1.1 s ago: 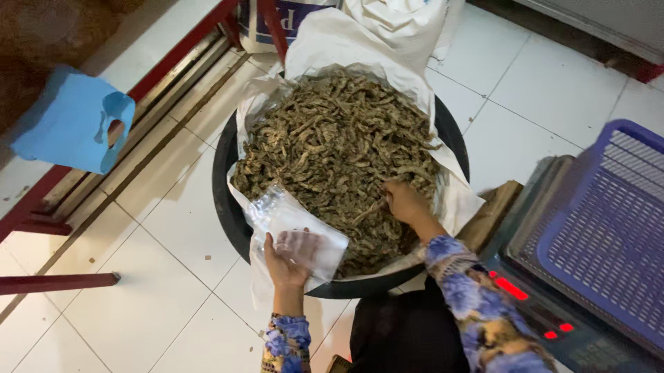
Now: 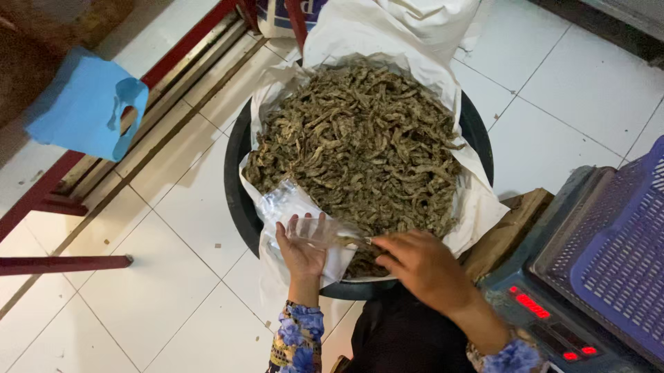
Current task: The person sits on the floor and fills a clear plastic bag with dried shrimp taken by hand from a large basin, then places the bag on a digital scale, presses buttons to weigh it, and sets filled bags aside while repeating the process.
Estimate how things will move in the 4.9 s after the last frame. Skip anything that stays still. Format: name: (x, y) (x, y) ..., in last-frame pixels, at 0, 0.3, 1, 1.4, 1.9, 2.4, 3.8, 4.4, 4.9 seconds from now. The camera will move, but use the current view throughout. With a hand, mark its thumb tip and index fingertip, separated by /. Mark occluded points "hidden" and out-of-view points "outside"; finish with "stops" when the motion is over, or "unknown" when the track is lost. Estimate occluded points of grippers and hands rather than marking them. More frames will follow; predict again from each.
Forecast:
clear plastic bag: (324, 233) (326, 230) (339, 209) (358, 211) (341, 214) (343, 210) (340, 186) (352, 191) (374, 214)
dried shrimp piece: hidden (455, 174) (417, 187) (399, 219) hidden hidden hidden hidden hidden
dried shrimp piece: hidden hidden hidden hidden hidden hidden hidden (406, 205) (425, 258)
left hand: (277, 225)/(297, 217) (275, 219)/(293, 211) (289, 202)/(306, 194) (304, 201)/(319, 192) (284, 206)/(301, 195) (291, 204)/(308, 193) (286, 178)/(324, 162) (294, 179)/(328, 167) (315, 195)/(337, 179)
right hand: (386, 254)/(383, 235) (452, 170)/(454, 160) (439, 193)/(443, 182) (412, 227)/(409, 211) (440, 169)/(440, 160) (407, 193)/(418, 187) (378, 217)/(377, 195) (410, 212)/(411, 200) (438, 267)/(461, 255)

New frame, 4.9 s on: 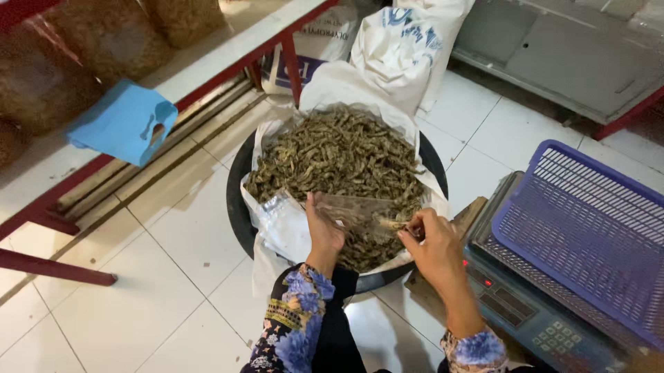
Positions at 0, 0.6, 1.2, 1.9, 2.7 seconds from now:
clear plastic bag: (355, 214) (345, 216) (345, 200) (347, 197) (358, 204)
dried shrimp piece: hidden hidden hidden (388, 191) (355, 200)
left hand: (308, 195)/(325, 188) (311, 196)/(335, 196) (305, 178)/(334, 174) (305, 180)/(334, 179) (319, 186)/(343, 188)
right hand: (402, 230)/(417, 219) (362, 234)/(347, 215) (397, 194)/(398, 190) (387, 188)/(391, 189) (374, 215)/(363, 200)

